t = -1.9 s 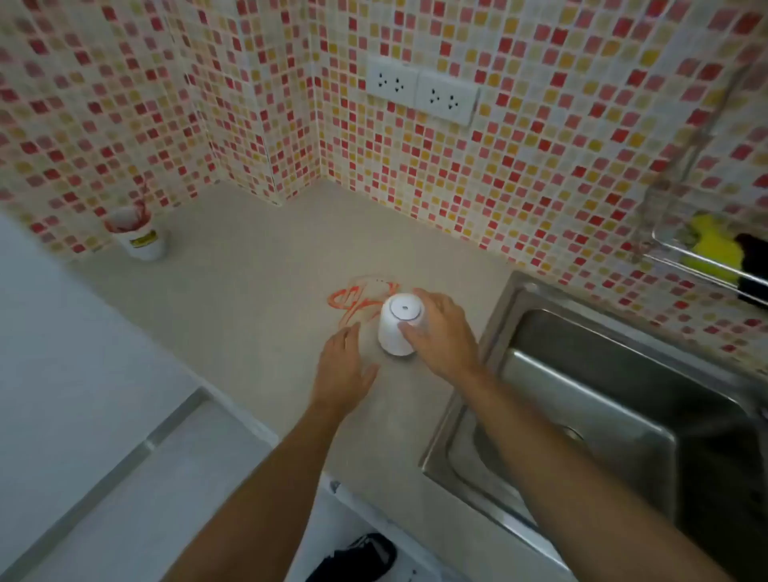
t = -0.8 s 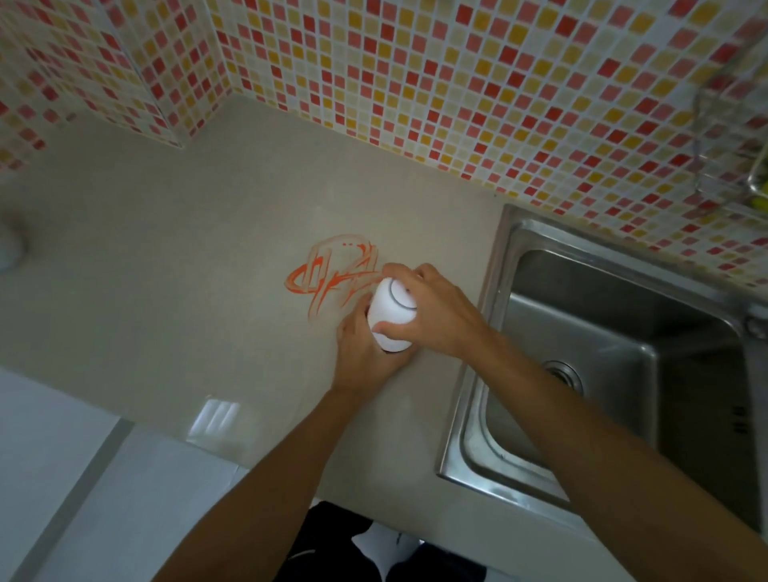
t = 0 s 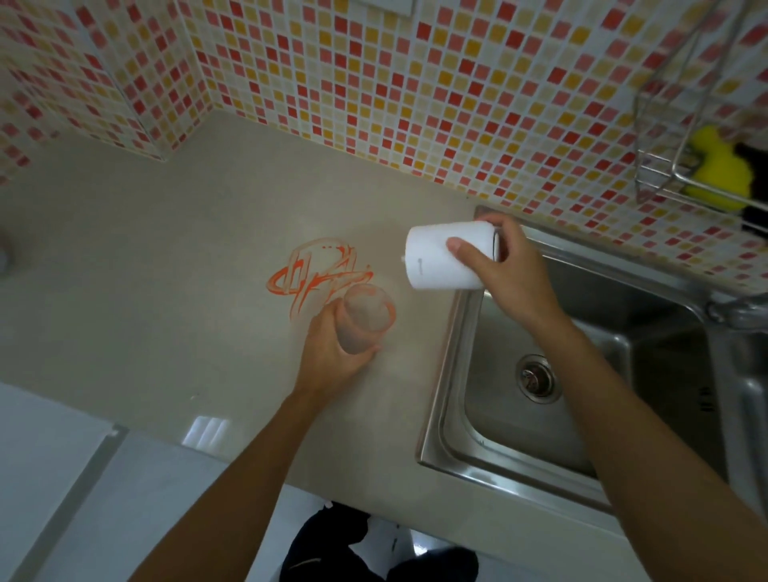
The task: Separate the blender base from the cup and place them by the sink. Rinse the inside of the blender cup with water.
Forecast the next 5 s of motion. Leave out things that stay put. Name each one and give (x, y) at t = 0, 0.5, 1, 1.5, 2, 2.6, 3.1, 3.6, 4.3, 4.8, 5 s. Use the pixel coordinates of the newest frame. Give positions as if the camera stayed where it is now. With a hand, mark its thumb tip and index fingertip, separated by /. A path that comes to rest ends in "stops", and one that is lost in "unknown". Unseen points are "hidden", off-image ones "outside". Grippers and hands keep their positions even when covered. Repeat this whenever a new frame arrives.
white blender base: (451, 256) (414, 292) (402, 291) stops
clear blender cup: (364, 317) (342, 313) (340, 321) (473, 392) (518, 413) (550, 396) (560, 383) (680, 352) (734, 325) outside outside
left hand: (380, 344)/(348, 296) (366, 337)/(330, 291) (368, 348)/(329, 301) (477, 423)/(481, 376) (496, 429)/(518, 385) (521, 416)/(552, 378) (519, 403)/(563, 367) (688, 379)/(672, 324) (745, 362)/(729, 306) outside outside
right hand: (451, 243)/(475, 219) (391, 326)/(423, 278) (389, 328)/(429, 272) (527, 442)/(549, 416) (604, 475)/(595, 460) (612, 480)/(596, 475) (603, 475)/(611, 442) (738, 399)/outside (711, 348)/(712, 321) (719, 344)/(711, 322) (738, 328)/(735, 314)

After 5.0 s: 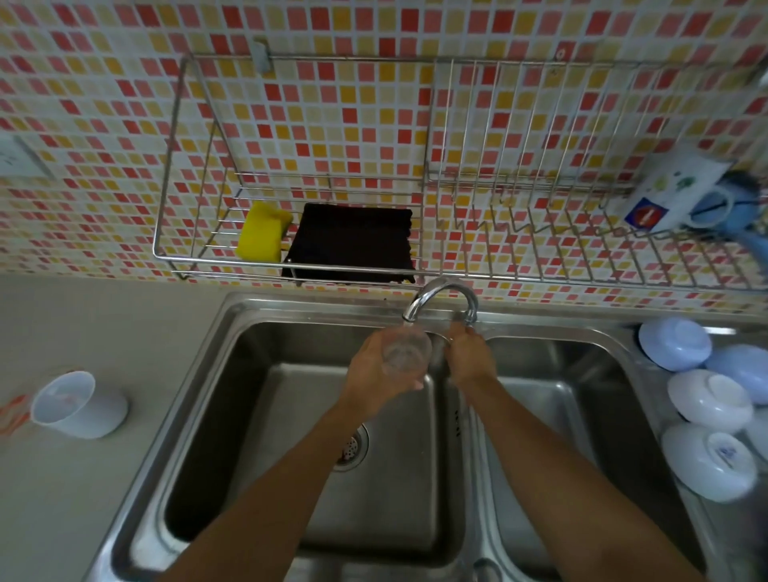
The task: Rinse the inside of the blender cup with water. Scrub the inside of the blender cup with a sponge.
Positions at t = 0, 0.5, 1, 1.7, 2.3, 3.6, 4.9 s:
clear blender cup: (404, 353) (402, 356) (402, 354) (359, 417) (348, 434) (215, 376) (254, 344)
yellow sponge: (263, 233) (263, 233) (263, 233) (263, 233) (263, 233) (259, 228) (297, 339)
left hand: (425, 387)/(411, 335) (424, 388)/(410, 336) (425, 382)/(409, 331) (372, 442)/(356, 403) (353, 445)/(339, 411) (236, 410)/(211, 345) (255, 375)/(253, 309)
right hand: (453, 344)/(452, 332) (476, 341)/(469, 338) (445, 422)/(457, 392) (452, 453)/(451, 412) (450, 427)/(460, 406) (229, 230)/(236, 203) (285, 366)/(261, 345)

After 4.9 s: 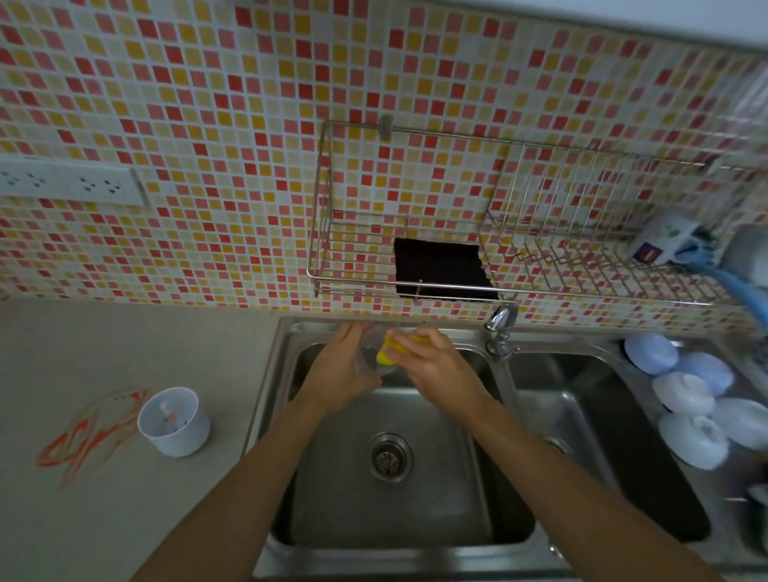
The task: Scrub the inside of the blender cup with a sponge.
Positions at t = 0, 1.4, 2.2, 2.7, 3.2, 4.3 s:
clear blender cup: (377, 350) (396, 378) (377, 364) stops
yellow sponge: (394, 349) (384, 399) (379, 378) (375, 375) (375, 387) (383, 371)
left hand: (379, 377)/(375, 321) (390, 399)/(396, 357) (385, 395)/(373, 340) (375, 385)/(376, 333) (373, 397)/(381, 347) (375, 393)/(382, 339)
right hand: (405, 368)/(388, 350) (416, 411)/(395, 400) (408, 391)/(392, 383) (398, 397)/(372, 385) (394, 394)/(373, 387) (402, 381)/(378, 376)

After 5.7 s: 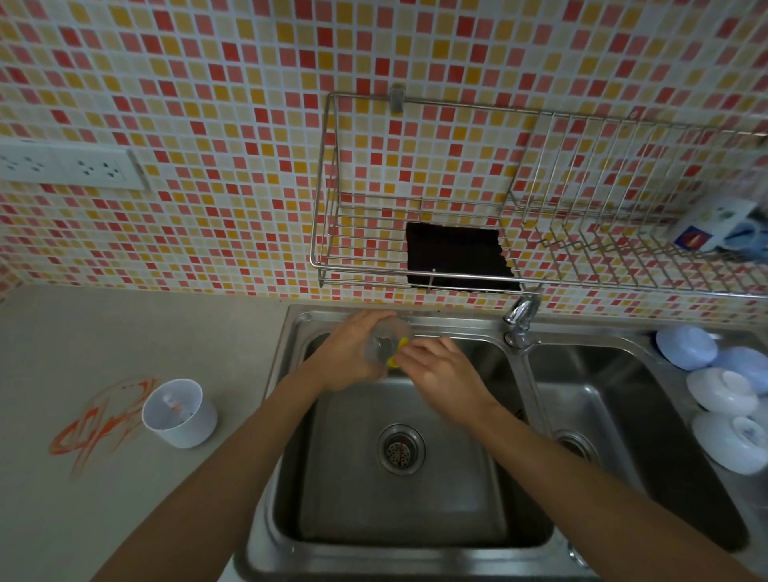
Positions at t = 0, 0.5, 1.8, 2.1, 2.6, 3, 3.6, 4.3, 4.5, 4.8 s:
yellow sponge: (397, 354) (389, 357) (396, 354) (395, 372) (390, 351) (395, 347) (390, 355) (399, 346) stops
left hand: (391, 371)/(398, 313) (397, 369)/(386, 312) (396, 386)/(389, 316) (390, 371)/(391, 312) (389, 370)/(401, 322) (393, 360)/(405, 312) (390, 365)/(403, 318) (388, 371)/(404, 317) stops
right hand: (411, 366)/(400, 362) (400, 364)/(387, 351) (412, 368)/(396, 362) (396, 365)/(378, 352) (410, 385)/(381, 367) (417, 369)/(391, 356) (412, 386)/(386, 367) (429, 378)/(403, 360) (428, 370)/(402, 363) (424, 369)/(405, 357)

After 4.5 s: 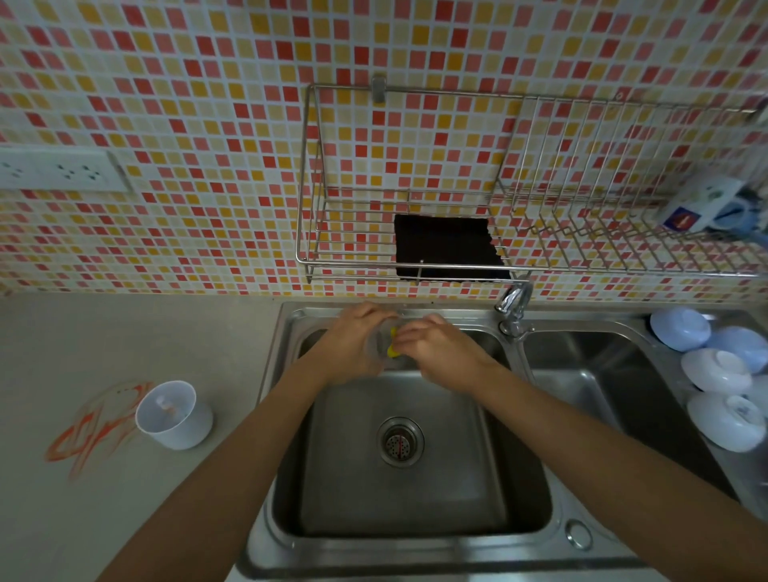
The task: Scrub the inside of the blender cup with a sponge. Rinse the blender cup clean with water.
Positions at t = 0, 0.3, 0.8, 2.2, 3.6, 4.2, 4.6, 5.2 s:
clear blender cup: (383, 342) (381, 338) (380, 345) (371, 382) (362, 329) (386, 350) (447, 346) (490, 343)
yellow sponge: (392, 343) (394, 340) (390, 366) (406, 391) (367, 238) (364, 246) stops
left hand: (389, 367)/(398, 312) (385, 367)/(394, 307) (385, 374)/(386, 317) (371, 417)/(377, 351) (378, 360)/(362, 300) (405, 383)/(382, 326) (467, 373)/(439, 321) (510, 371)/(478, 321)
right hand: (421, 362)/(394, 355) (416, 361)/(397, 350) (401, 371)/(376, 362) (437, 424)/(401, 404) (377, 215)/(370, 220) (487, 338)/(484, 330) (512, 340)/(519, 326) (511, 358)/(493, 336)

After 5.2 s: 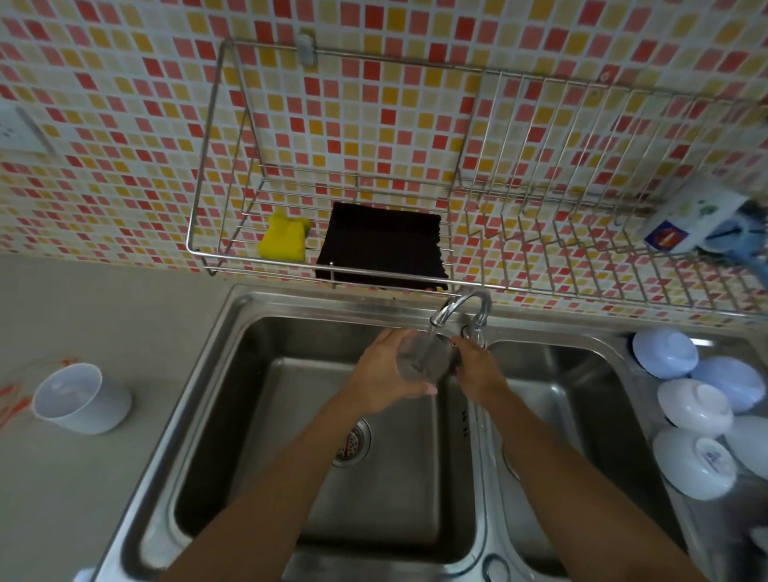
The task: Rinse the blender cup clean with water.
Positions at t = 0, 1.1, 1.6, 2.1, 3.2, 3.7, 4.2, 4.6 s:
clear blender cup: (424, 358) (428, 361) (417, 361) (430, 357) (386, 395) (357, 428) (338, 427) (317, 436)
left hand: (438, 391)/(417, 330) (443, 396)/(423, 339) (438, 392)/(413, 340) (448, 386)/(424, 332) (411, 413)/(388, 367) (361, 445)/(349, 401) (335, 440)/(340, 398) (321, 445)/(333, 410)
right hand: (462, 370)/(447, 343) (450, 360)/(451, 343) (492, 345)/(484, 341) (461, 439)/(470, 409) (469, 455)/(472, 409) (472, 449)/(474, 408) stops

